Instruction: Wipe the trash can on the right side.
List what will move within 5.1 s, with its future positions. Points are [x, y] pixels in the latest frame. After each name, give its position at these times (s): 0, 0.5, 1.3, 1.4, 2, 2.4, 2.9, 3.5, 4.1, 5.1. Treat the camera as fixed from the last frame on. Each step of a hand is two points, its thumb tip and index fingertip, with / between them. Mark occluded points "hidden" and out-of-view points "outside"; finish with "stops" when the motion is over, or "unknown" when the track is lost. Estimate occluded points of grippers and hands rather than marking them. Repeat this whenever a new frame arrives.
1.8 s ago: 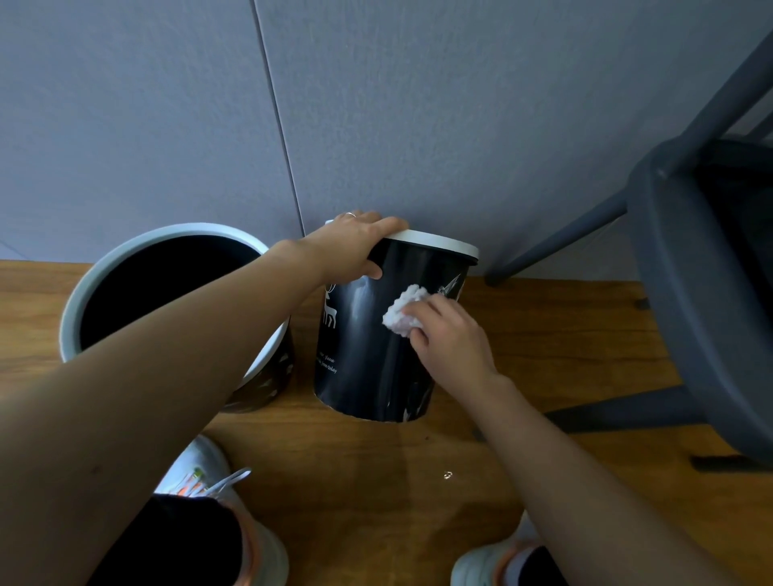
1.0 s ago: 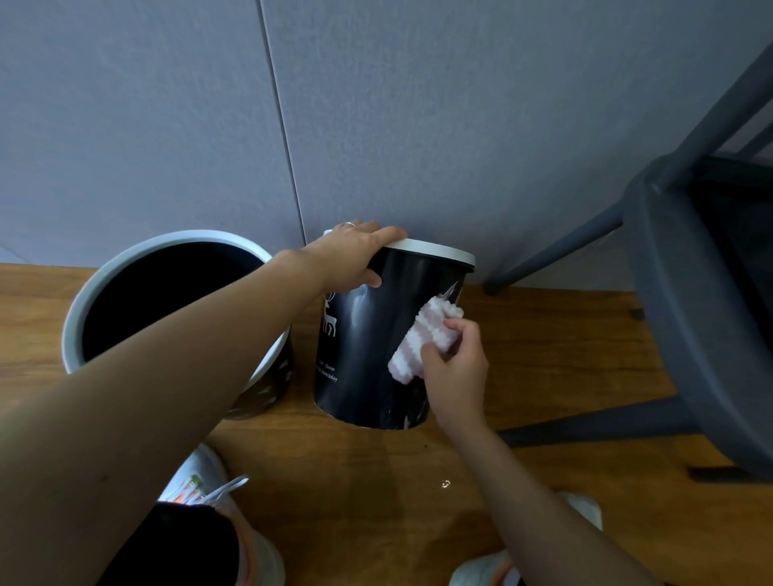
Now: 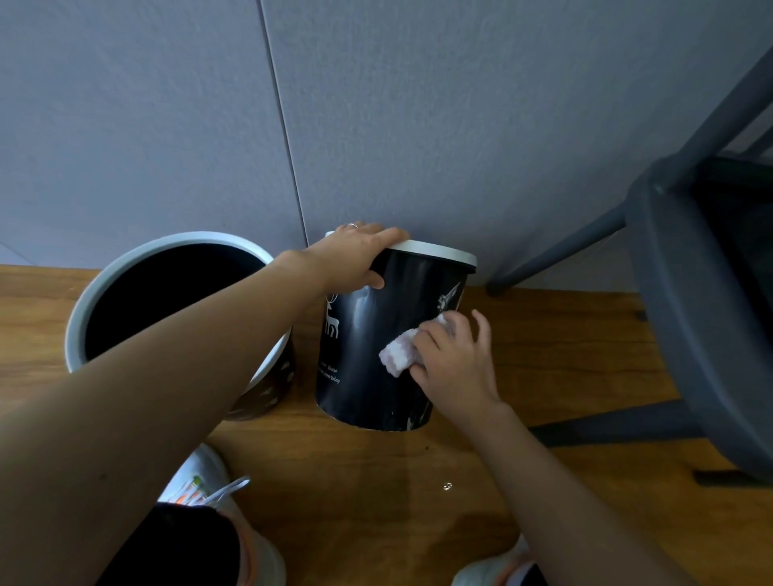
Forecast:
white and pink cleaning cloth: [408, 348] [410, 341] [412, 358] [400, 400] [410, 409] [401, 402] [396, 407] [408, 386] [392, 401] [381, 428]
left hand: [381, 279]/[404, 235] [380, 280]/[403, 235] [375, 278]/[395, 236] [376, 277]/[395, 237] [394, 289]/[404, 237] [385, 286]/[399, 232] [386, 288]/[401, 234] [379, 286]/[393, 231] stops
right hand: [416, 361]/[421, 341] [407, 368]/[416, 328] [425, 384]/[408, 338] [415, 427]/[391, 384] [431, 437]/[404, 392] [417, 412]/[404, 381] [403, 405]/[396, 388] [411, 388]/[410, 368] [397, 403]/[390, 383] [387, 434]/[380, 409]

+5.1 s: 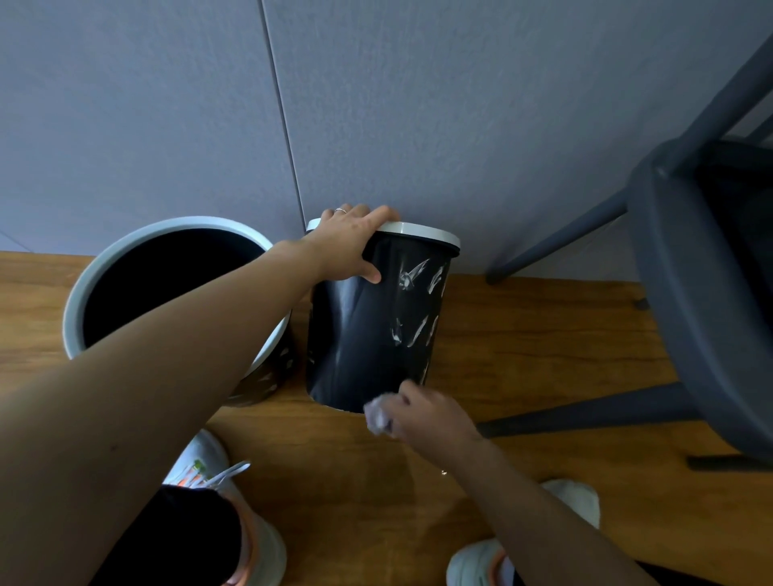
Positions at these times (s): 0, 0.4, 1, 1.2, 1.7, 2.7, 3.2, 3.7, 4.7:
white and pink cleaning cloth: [380, 413] [405, 345] [406, 317] [400, 331] [409, 302] [440, 284] [409, 315] [408, 321] [438, 281]
right hand: [386, 419]/[379, 395] [411, 344]/[408, 329] [406, 317]/[411, 298] [403, 329]/[406, 314] [409, 297]/[412, 286] [444, 269]/[448, 266] [414, 305]/[411, 295] [413, 313]/[409, 300] [441, 265]/[445, 261]

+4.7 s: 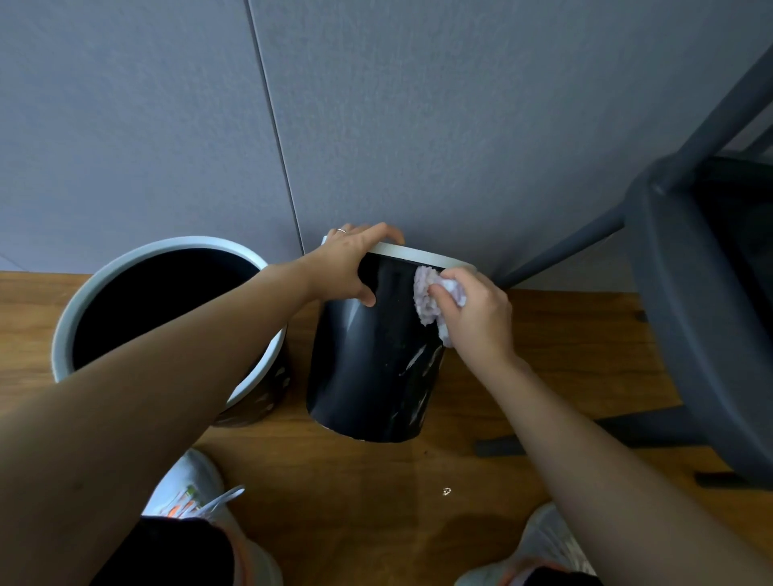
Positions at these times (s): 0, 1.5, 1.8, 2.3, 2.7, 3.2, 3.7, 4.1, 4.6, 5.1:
white and pink cleaning cloth: [435, 298] [427, 294] [429, 293] [432, 290] [417, 325] [392, 379] [385, 425] [378, 413] [394, 345] [396, 327]
right hand: [437, 283]/[442, 278] [427, 282]/[434, 274] [431, 283]/[436, 275] [436, 277]/[441, 270] [422, 312]/[422, 303] [398, 373]/[395, 362] [392, 422]/[390, 412] [386, 409]/[384, 400] [400, 339]/[400, 328] [402, 317]/[403, 305]

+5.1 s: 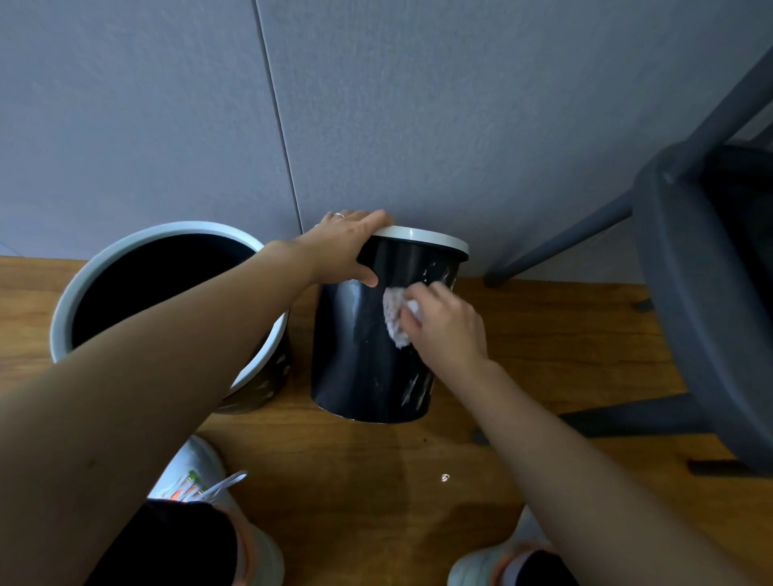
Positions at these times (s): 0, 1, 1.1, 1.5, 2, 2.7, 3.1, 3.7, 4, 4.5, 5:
white and pink cleaning cloth: [399, 315] [405, 315] [429, 282] [430, 305] [438, 287] [436, 293] [430, 289] [409, 325] [422, 289] [413, 325] [396, 378]
left hand: [376, 282]/[387, 228] [375, 282]/[384, 230] [374, 283]/[384, 232] [373, 285]/[385, 234] [407, 285]/[416, 240] [388, 274]/[417, 232] [380, 272]/[409, 226] [379, 270]/[407, 224] stops
right hand: [405, 305]/[406, 293] [413, 303]/[413, 293] [435, 270]/[439, 262] [436, 294]/[434, 285] [441, 275]/[446, 268] [433, 285]/[440, 275] [436, 282]/[437, 275] [420, 320]/[422, 315] [430, 278]/[435, 272] [425, 316]/[425, 310] [406, 376]/[407, 369]

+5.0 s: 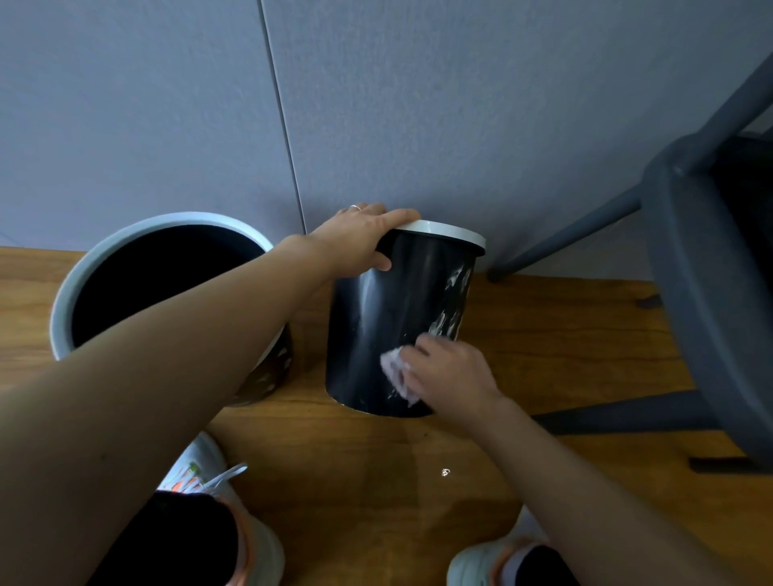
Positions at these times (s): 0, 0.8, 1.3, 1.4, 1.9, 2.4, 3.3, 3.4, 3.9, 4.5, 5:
white and pink cleaning cloth: [399, 372] [394, 391] [404, 352] [393, 403] [402, 345] [407, 319] [387, 364] [384, 399] [398, 395] [399, 399] [412, 326]
right hand: [408, 370]/[410, 363] [402, 397]/[403, 383] [410, 347]/[410, 336] [402, 406]/[402, 394] [407, 339]/[407, 328] [414, 308]/[414, 300] [401, 368]/[396, 356] [399, 413]/[392, 395] [413, 402]/[409, 391] [410, 409]/[407, 388] [426, 326]/[421, 313]

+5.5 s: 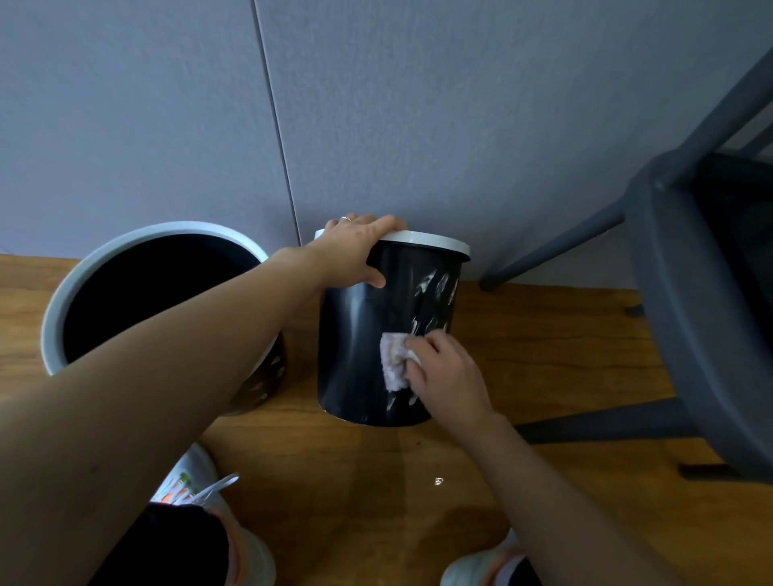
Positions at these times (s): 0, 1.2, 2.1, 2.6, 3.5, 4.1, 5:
white and pink cleaning cloth: [397, 360] [390, 357] [410, 292] [432, 282] [412, 323] [391, 376] [391, 329]
right hand: [411, 361]/[407, 349] [405, 366]/[400, 343] [429, 297]/[423, 277] [452, 285]/[447, 265] [425, 325]/[417, 305] [410, 382]/[397, 365] [409, 331]/[400, 315]

